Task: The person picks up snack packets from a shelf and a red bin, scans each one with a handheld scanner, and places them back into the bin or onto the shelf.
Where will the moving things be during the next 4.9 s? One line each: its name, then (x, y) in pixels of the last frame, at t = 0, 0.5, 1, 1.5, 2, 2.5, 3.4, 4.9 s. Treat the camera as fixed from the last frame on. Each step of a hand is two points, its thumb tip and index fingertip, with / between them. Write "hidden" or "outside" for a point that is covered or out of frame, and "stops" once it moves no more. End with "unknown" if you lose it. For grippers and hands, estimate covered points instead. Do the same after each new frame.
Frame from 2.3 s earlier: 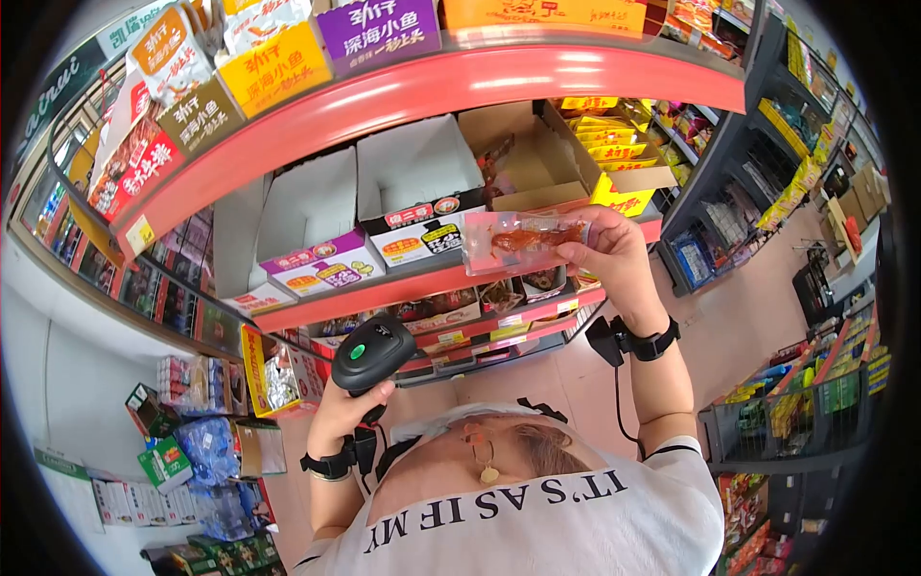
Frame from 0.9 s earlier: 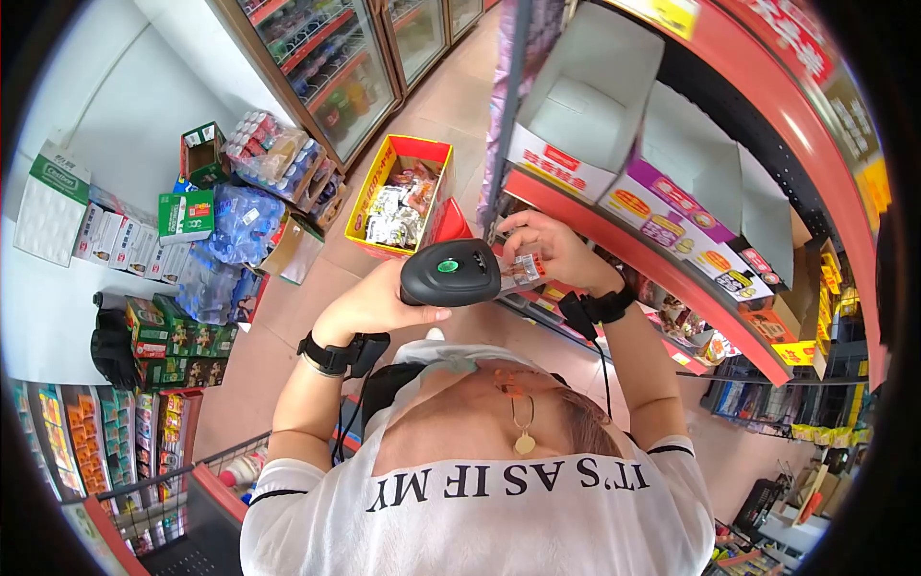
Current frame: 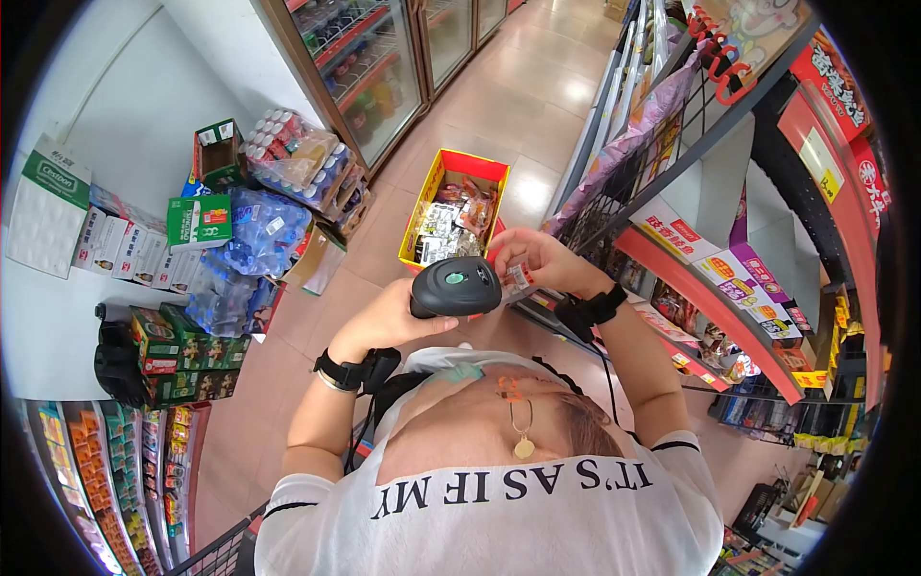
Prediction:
black handheld barcode scanner: (456, 287) (443, 290) (411, 281) (332, 334) (365, 326) (587, 314) (690, 381) (712, 390)
clear packet of red-brown snack: (515, 279) (505, 280) (496, 284) (474, 243) hidden hidden hidden hidden
left hand: (454, 330)/(461, 288) (439, 334)/(447, 286) (418, 324)/(417, 291) (353, 359)/(348, 349) (383, 356)/(378, 344) (574, 340)/(577, 326) (679, 409)/(679, 394) (707, 422)/(702, 399)
right hand: (515, 284)/(491, 248) (495, 289)/(476, 258) (510, 282)/(499, 263) (483, 236)/(486, 234) (499, 277)/(498, 276) (691, 350)/(693, 343) (803, 288)/(798, 281) (746, 401)/(753, 394)

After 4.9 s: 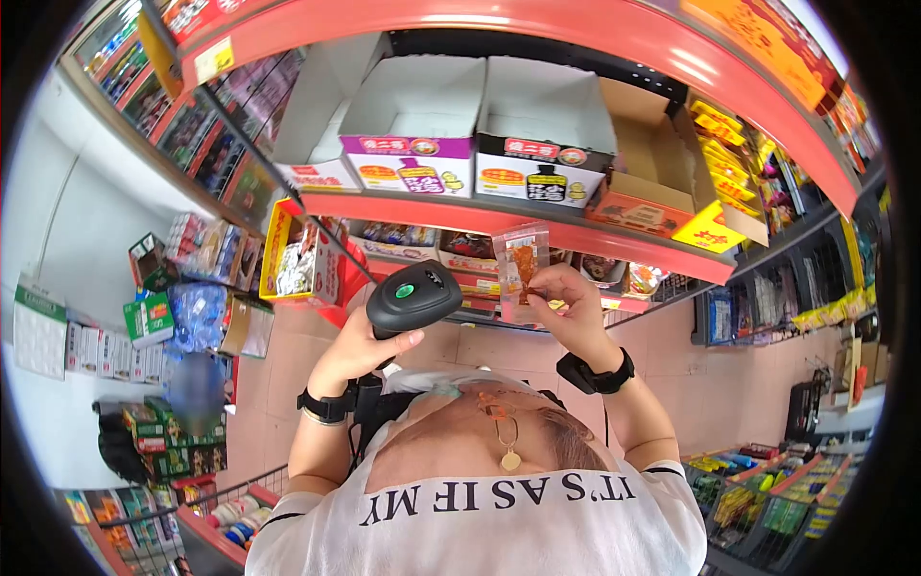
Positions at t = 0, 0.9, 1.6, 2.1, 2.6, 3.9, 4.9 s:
black handheld barcode scanner: (413, 298) (328, 292) (233, 274) (180, 302) (165, 376) (422, 278) (476, 287)
clear packet of red-brown snack: (522, 265) (398, 278) (300, 263) (299, 280) (298, 237) hidden hidden
left hand: (420, 339)/(417, 315) (339, 326)/(338, 305) (237, 299)/(245, 287) (189, 319)/(191, 315) (176, 382)/(178, 381) (414, 309)/(417, 297) (475, 319)/(470, 312)
right hand: (532, 300)/(534, 285) (386, 272)/(391, 286) (290, 259)/(289, 261) (305, 277)/(300, 276) (303, 249)/(304, 240) (562, 286)/(560, 271) (615, 181)/(621, 164)

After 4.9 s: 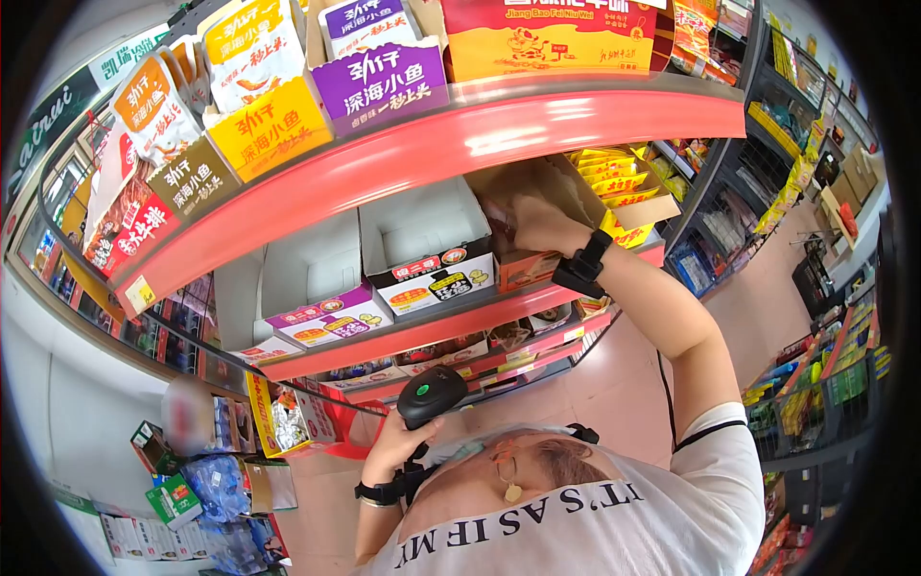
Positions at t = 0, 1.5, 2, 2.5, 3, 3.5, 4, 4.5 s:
black handheld barcode scanner: (430, 395) (358, 434) (287, 467) (238, 478) (217, 509) (225, 540) (242, 451) (352, 407)
clear snack packet with orange end: (501, 223) (457, 362) (329, 409) (255, 431) (274, 434) (282, 399) hidden hidden
left hand: (442, 421)/(436, 416) (386, 458)/(372, 437) (302, 489)/(297, 475) (248, 497)/(248, 484) (229, 521)/(231, 520) (237, 546)/(237, 544) (251, 469)/(251, 464) (357, 433)/(358, 424)
right hand: (511, 242)/(510, 223) (459, 366)/(451, 379) (333, 431)/(326, 416) (258, 447)/(255, 437) (282, 439)/(283, 437) (292, 406)/(288, 403) (385, 418)/(386, 414) (544, 314)/(541, 303)

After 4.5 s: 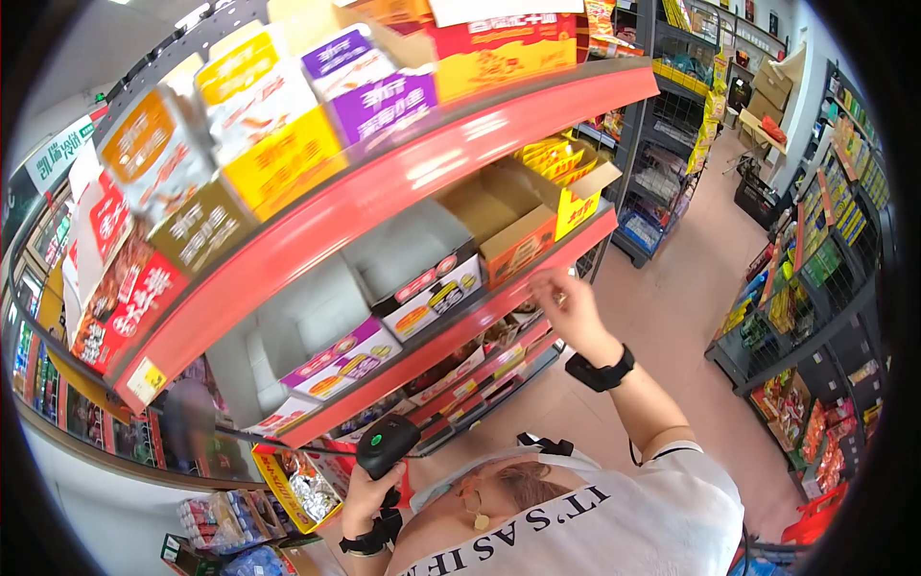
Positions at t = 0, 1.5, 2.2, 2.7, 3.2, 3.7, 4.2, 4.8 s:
black handheld barcode scanner: (387, 444) (474, 418) (458, 444) (435, 444) (389, 457) (418, 462) (421, 472) (456, 472)
yellow-edged orange snack packet: hidden (615, 171) (507, 334) (461, 354) (434, 380) (415, 413) (413, 417) (436, 420)
left hand: (402, 466)/(399, 458) (498, 433)/(486, 431) (490, 454)/(474, 454) (466, 455)/(449, 454) (421, 468)/(407, 466) (448, 482)/(424, 463) (454, 490)/(430, 473) (486, 487)/(469, 478)
right hand: (538, 292)/(532, 284) (612, 161)/(612, 159) (513, 308)/(496, 303) (478, 340)/(463, 338) (464, 362)/(460, 353) (456, 388)/(456, 395) (454, 391)/(453, 396) (464, 405)/(463, 404)

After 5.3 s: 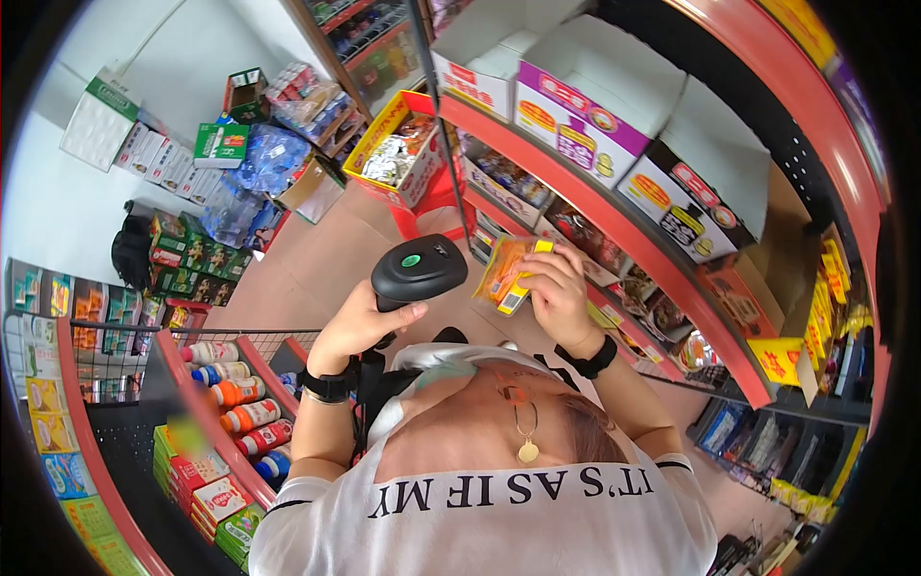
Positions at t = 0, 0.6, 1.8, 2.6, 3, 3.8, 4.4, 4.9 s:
black handheld barcode scanner: (419, 271) (270, 204) (312, 176) (549, 284) (549, 296) (570, 314) (562, 315) (560, 338)
yellow-edged orange snack packet: (511, 272) (428, 223) (410, 133) stops
yellow-edged orange snack packet: hidden hidden hidden (810, 344) (819, 344) (811, 408) (689, 366) (632, 325)
left hand: (426, 312)/(424, 294) (276, 228)/(277, 225) (309, 203)/(314, 196) (529, 317)/(534, 305) (536, 329)/(536, 315) (555, 347)/(553, 335) (549, 360)/(551, 336) (543, 379)/(546, 351)
right hand: (533, 283)/(528, 284) (431, 210)/(435, 209) (464, 221)/(466, 218) (823, 356)/(832, 352) (823, 353)/(823, 352) (807, 420)/(804, 421) (689, 381)/(694, 380) (634, 340)/(635, 341)

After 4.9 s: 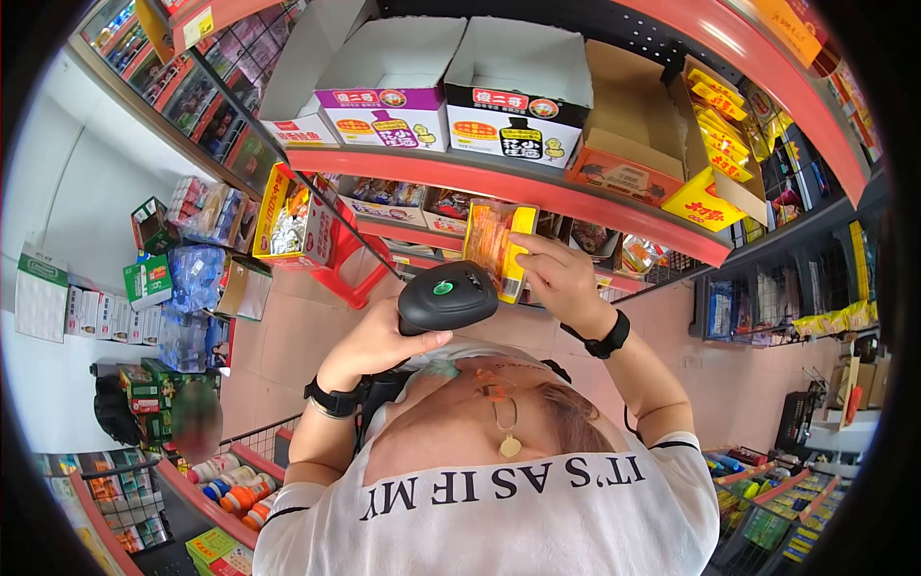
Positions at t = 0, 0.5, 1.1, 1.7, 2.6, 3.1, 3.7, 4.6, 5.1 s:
black handheld barcode scanner: (448, 297) (397, 299) (234, 268) (171, 307) (228, 242) (366, 240) (417, 263) (403, 289) (364, 290)
yellow-edged orange snack packet: (498, 248) (440, 240) (276, 221) (292, 211) (293, 201) stops
yellow-edged orange snack packet: hidden hidden hidden hidden hidden hidden (719, 150) (521, 229) (413, 218)
left hand: (448, 339)/(445, 315) (403, 336)/(402, 316) (237, 291)/(243, 290) (178, 317)/(179, 317) (229, 263)/(231, 259) (361, 269)/(362, 262) (416, 296)/(414, 289) (404, 328)/(405, 297) (368, 326)/(371, 309)
right hand: (529, 265)/(528, 264) (470, 256)/(466, 251) (292, 230)/(290, 227) (295, 201)/(300, 203) (352, 221)/(353, 217) (680, 149)/(685, 134) (739, 159)/(744, 159) (550, 258)/(549, 246) (435, 242)/(431, 232)

